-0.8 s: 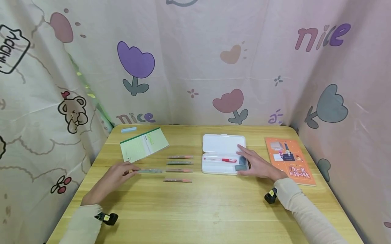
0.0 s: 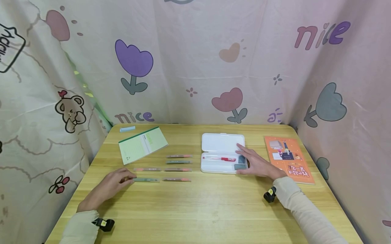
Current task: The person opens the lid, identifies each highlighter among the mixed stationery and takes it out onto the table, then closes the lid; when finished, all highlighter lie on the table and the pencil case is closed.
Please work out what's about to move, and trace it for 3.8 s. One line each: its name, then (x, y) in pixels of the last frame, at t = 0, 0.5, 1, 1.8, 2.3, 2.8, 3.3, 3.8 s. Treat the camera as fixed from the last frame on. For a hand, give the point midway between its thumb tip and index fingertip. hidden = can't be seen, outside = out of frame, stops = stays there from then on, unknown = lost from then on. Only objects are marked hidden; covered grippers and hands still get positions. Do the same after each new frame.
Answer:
white plastic pencil case: (223, 153) (223, 153) (223, 153) (223, 153) (223, 153) (224, 153) (225, 160) (226, 162)
left hand: (129, 181) (129, 181) (150, 167) (202, 162) (206, 164) (207, 164) (199, 149) (207, 163)

